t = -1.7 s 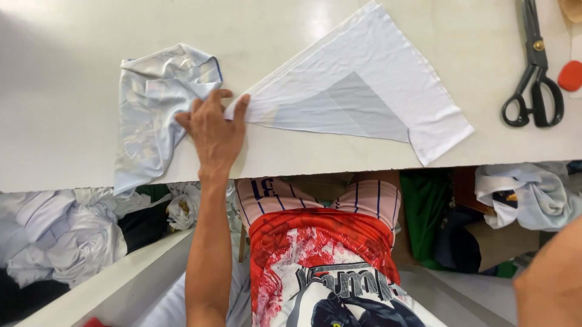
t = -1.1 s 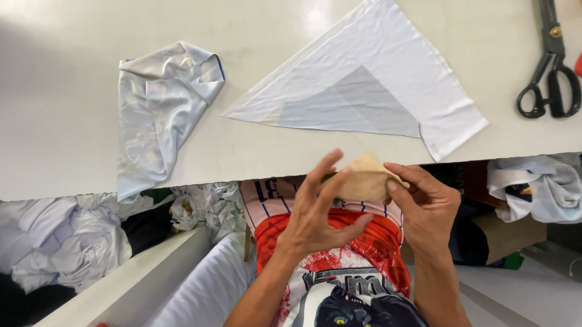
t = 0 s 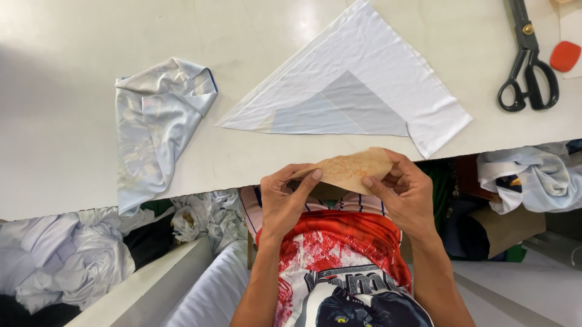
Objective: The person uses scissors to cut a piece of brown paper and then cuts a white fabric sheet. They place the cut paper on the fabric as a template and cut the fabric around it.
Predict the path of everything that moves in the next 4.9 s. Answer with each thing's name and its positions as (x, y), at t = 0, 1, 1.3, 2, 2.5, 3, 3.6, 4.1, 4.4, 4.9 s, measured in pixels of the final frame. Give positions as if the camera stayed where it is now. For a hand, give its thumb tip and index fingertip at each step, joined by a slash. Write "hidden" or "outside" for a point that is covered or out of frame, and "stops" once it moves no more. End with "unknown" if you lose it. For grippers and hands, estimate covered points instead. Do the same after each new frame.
brown paper template: (355, 169) (348, 148) (349, 134) (350, 110) (337, 108) stops
left hand: (322, 171)/(321, 167) (304, 149)/(300, 139) (304, 134)/(301, 128) (307, 115)/(307, 112) (296, 122)/(295, 119) (293, 122)/(292, 121) (360, 143)/(351, 121) stops
right hand: (366, 178)/(377, 147) (366, 155)/(368, 145) (364, 144)/(367, 137) (372, 112)/(368, 106) (359, 107)/(355, 104) (359, 109)/(355, 106) (374, 110)/(371, 106) (373, 135)/(368, 130) stops

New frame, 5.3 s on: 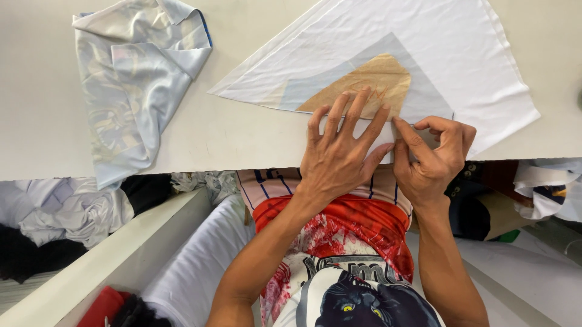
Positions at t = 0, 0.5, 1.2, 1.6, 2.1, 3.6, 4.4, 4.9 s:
black tailor scissors: outside outside outside outside outside (538, 183) (390, 195) (390, 193)
left hand: (392, 141)/(384, 106) (392, 139)/(382, 107) (392, 140)/(382, 107) (394, 142)/(383, 105) (376, 121)/(380, 97) (368, 116)/(389, 79) (369, 115)/(396, 80) (368, 116)/(397, 80)
right hand: (411, 127)/(396, 119) (412, 127)/(396, 119) (411, 127)/(397, 120) (410, 119)/(400, 117) (390, 111)/(382, 89) (502, 235)/(536, 197) (375, 252)/(395, 214) (373, 251)/(393, 212)

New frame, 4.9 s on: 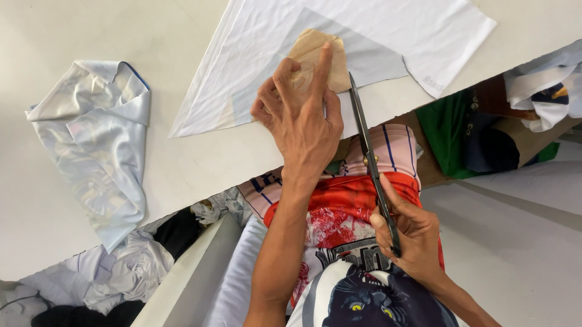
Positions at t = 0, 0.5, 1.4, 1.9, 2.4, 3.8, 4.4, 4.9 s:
black tailor scissors: (370, 160) (369, 150) (369, 134) (370, 128) (371, 122) (418, 91) (432, 70) (436, 71)
right hand: (374, 222)/(383, 177) (371, 213)/(382, 168) (369, 195)/(378, 151) (372, 190)/(378, 149) (373, 187)/(382, 143) (482, 143)/(450, 98) (502, 115)/(461, 73) (514, 113)/(467, 73)

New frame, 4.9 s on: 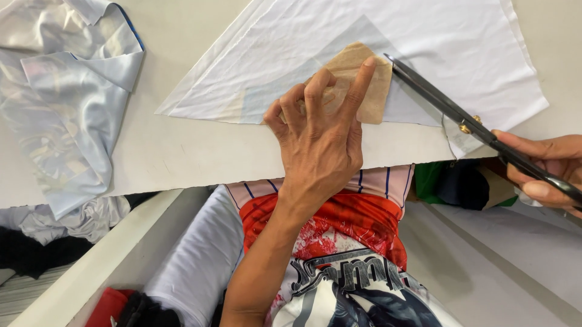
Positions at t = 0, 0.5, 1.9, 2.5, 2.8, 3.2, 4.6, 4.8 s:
black tailor scissors: (469, 124) (470, 121) (463, 111) (456, 106) (456, 105) (451, 99) (410, 70) (397, 62)
left hand: (344, 116)/(370, 66) (345, 118)/(369, 66) (348, 113)/(355, 59) (347, 115)/(356, 60) (347, 115)/(355, 61) (348, 115)/(356, 60) (346, 116)/(351, 58) (346, 116)/(350, 59)
right hand: (524, 192)/(495, 134) (519, 190)/(494, 129) (513, 180)/(487, 120) (502, 174)/(480, 112) (505, 171)/(481, 112) (500, 169)/(475, 107) (457, 141)/(441, 76) (441, 135)/(428, 71)

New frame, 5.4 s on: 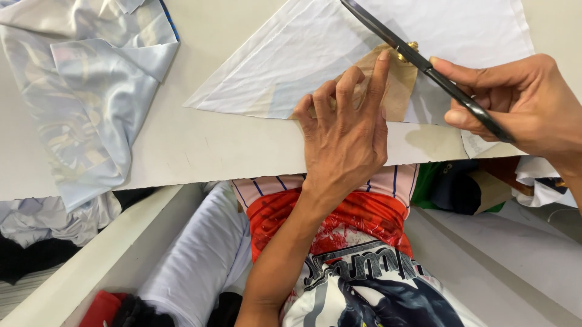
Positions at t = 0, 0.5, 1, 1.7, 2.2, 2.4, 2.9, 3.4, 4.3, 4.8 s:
brown paper template: (381, 84) (381, 84) (392, 80) (330, 102) stops
black tailor scissors: (407, 52) (408, 42) (549, 0) (503, 132) (439, 175) (440, 163) (447, 144) (445, 143) (445, 144) (438, 143)
large white and gray fabric sheet: (423, 35) (423, 35) outside (558, 83) stops
small white and pale blue fabric piece: hidden hidden (320, 33) (337, 40) (340, 46) stops
left hand: (373, 110)/(384, 57) (374, 113)/(386, 58) (367, 114)/(404, 54) (298, 131)/(357, 121) (303, 132)/(356, 124) (304, 131)/(356, 124) (313, 130)/(354, 122) stops
right hand: (450, 119)/(436, 63) (447, 108)/(436, 54) (556, 83)/(569, 11) (501, 204)/(522, 151) (478, 237)/(465, 187) (481, 222)/(465, 173) (488, 200)/(473, 149) (483, 202)/(472, 151) (482, 202)/(468, 151) (476, 201)/(463, 150)

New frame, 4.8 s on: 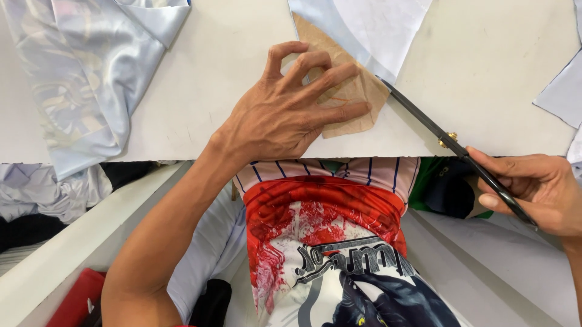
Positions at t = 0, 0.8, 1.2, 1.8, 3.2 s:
black tailor scissors: (447, 140) (443, 132) (437, 127) (433, 123) (420, 101)
right hand: (481, 201)/(472, 149) (479, 194)/(471, 140) (472, 188)/(464, 135) (465, 187)/(459, 133) (457, 166)/(445, 109)

